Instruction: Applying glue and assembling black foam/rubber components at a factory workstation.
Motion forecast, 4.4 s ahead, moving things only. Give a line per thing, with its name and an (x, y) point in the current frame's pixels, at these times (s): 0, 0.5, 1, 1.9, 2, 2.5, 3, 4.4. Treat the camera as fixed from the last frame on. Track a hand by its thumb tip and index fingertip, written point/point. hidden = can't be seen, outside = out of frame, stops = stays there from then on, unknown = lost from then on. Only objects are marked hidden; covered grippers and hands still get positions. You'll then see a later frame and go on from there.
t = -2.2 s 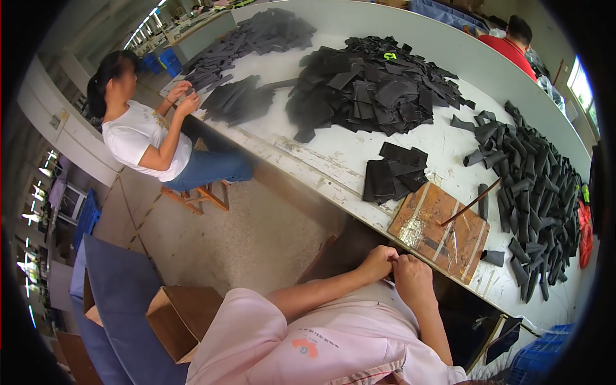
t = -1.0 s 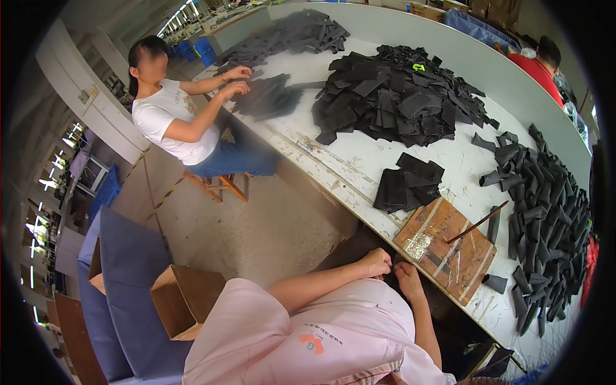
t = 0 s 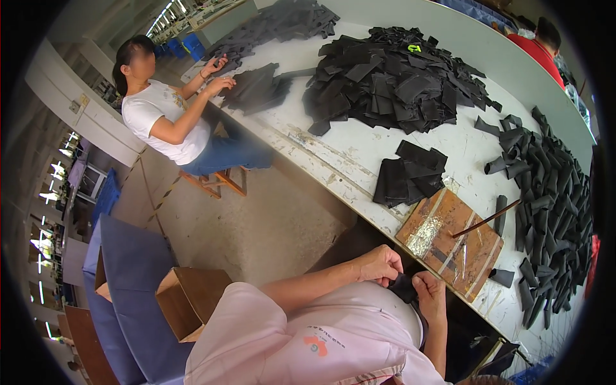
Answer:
black fabric sleeve: (403, 287) (445, 248) (444, 247) (447, 243) (447, 252) (443, 272) (423, 279) (488, 211)
left hand: (397, 278)/(399, 278) (442, 266)/(439, 266) (438, 254)/(436, 250) (433, 256)/(443, 245) (432, 265)/(445, 255) (426, 288)/(456, 262) (417, 281)/(438, 262) (478, 196)/(492, 194)
right hand: (416, 280)/(414, 283) (439, 273)/(450, 265) (441, 265)/(444, 261) (450, 254)/(444, 256) (451, 261)/(443, 255) (452, 280)/(444, 265) (437, 268)/(431, 277) (503, 207)/(492, 220)

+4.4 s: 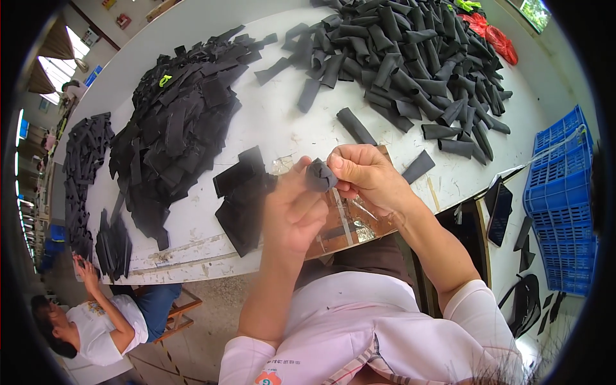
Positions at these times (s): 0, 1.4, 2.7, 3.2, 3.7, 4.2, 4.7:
black fabric sleeve: (321, 176) (312, 180) (298, 181) (331, 182) (330, 182) (316, 194) (385, 92)
left hand: (297, 172)/(308, 153) (290, 176)/(303, 168) (281, 187)/(290, 184) (348, 187)/(346, 179) (341, 182)/(335, 175) (279, 184)/(292, 178) (221, 184)/(215, 178)
right hand: (329, 157)/(334, 178) (323, 170)/(331, 188) (323, 204)/(310, 180) (326, 198)/(332, 195) (325, 200)/(330, 196) (323, 209)/(337, 200) (380, 173)/(374, 176)

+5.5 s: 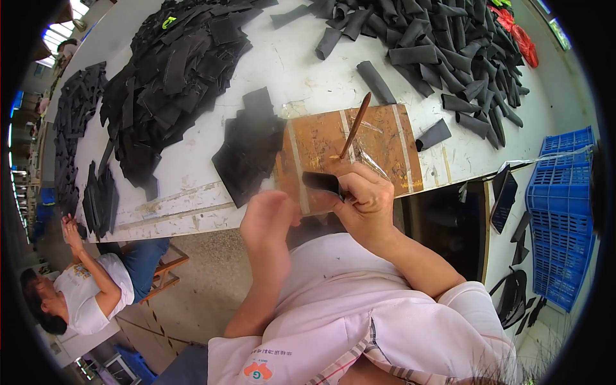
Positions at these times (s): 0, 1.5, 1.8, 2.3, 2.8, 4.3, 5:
black fabric sleeve: (322, 183) (334, 196) (329, 184) (325, 189) (350, 186) (321, 126) (309, 118)
left hand: (284, 204)/(282, 197) (333, 202)/(328, 185) (321, 184)/(317, 174) (338, 209)/(336, 192) (336, 170)/(327, 151) (301, 124)/(325, 105) (298, 119)/(308, 112)
right hand: (331, 197)/(332, 190) (340, 196)/(342, 196) (341, 182)/(341, 190) (352, 194)/(352, 202) (359, 170)/(370, 172) (343, 108)/(348, 132) (340, 144)/(358, 130)

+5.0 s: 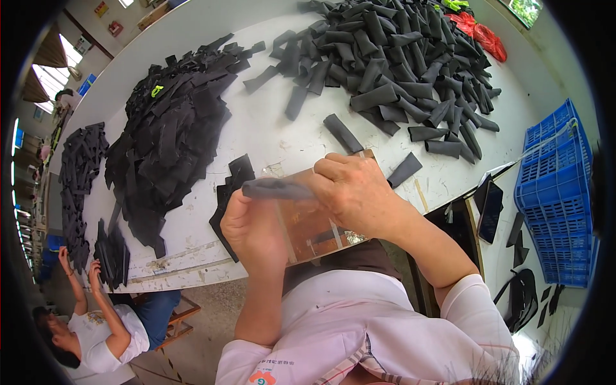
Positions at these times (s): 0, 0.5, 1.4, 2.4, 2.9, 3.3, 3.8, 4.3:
black fabric sleeve: (277, 190) (324, 187) (399, 47) hidden hidden hidden hidden hidden
black fabric sleeve: (242, 170) (242, 170) (245, 168) (297, 234) (313, 232) (308, 237) (284, 209) (300, 212)
left hand: (264, 195)/(272, 188) (333, 199)/(328, 186) (247, 170)/(246, 166) (282, 231)/(286, 225) (291, 234)/(300, 236) (300, 234)/(301, 229) (298, 232)/(293, 223) (285, 236)/(277, 216)
right hand: (308, 204)/(323, 189) (317, 205)/(321, 204) (391, 56)/(356, 82) (291, 251)/(292, 235) (334, 236)/(326, 225) (327, 243)/(324, 229) (315, 227)/(315, 220) (300, 237)/(304, 245)

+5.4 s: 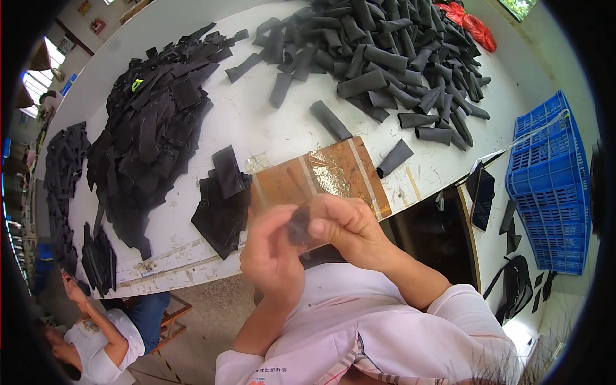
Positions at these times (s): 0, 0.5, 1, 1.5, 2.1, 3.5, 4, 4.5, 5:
black fabric sleeve: (300, 226) (271, 198) (287, 213) (299, 182) (305, 176) hidden hidden hidden hidden
black fabric sleeve: (227, 170) (227, 170) (227, 170) (227, 170) (227, 170) (228, 157) (275, 220) (280, 225) (262, 221)
left hand: (282, 222)/(278, 213) (241, 207)/(267, 145) (265, 212)/(278, 155) (289, 187)/(287, 165) (312, 177)/(308, 165) (222, 161)/(219, 158) (231, 251)/(238, 231) (248, 252)/(251, 241) (258, 240)/(255, 235)
right hand: (307, 230)/(314, 229) (279, 164)/(304, 190) (297, 173)/(307, 191) (298, 169)/(306, 182) (306, 200)/(313, 191) (308, 229)/(311, 226) (276, 212)/(269, 212) (278, 220)/(278, 220) (284, 253)/(302, 238)

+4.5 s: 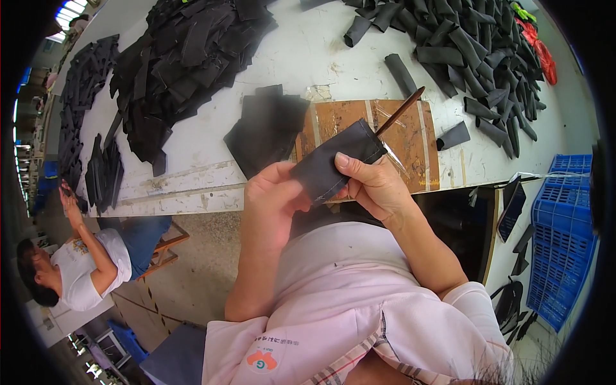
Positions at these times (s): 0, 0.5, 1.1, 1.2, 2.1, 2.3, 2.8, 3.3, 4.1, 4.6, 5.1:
black fabric sleeve: (337, 162) (314, 154) (313, 160) (314, 162) (345, 189) (357, 198) (387, 166) (375, 113) (391, 135) (402, 116) (408, 141)
left hand: (295, 183)/(301, 171) (306, 173)/(303, 167) (316, 180)/(314, 167) (319, 179)/(316, 167) (330, 196)/(339, 164) (359, 221)/(366, 177) (375, 149)/(373, 133) (354, 94)/(375, 72) (385, 122)/(377, 101) (415, 125)/(432, 47) (405, 137)/(388, 100)
right hand: (339, 155)/(336, 156) (337, 193)/(358, 183) (333, 182)/(339, 169) (331, 181)/(336, 172) (353, 170)/(356, 183) (368, 189)/(369, 197) (405, 151)/(415, 154) (402, 88)/(400, 116) (423, 133)/(433, 128) (433, 89)/(434, 105) (448, 121)/(450, 122)

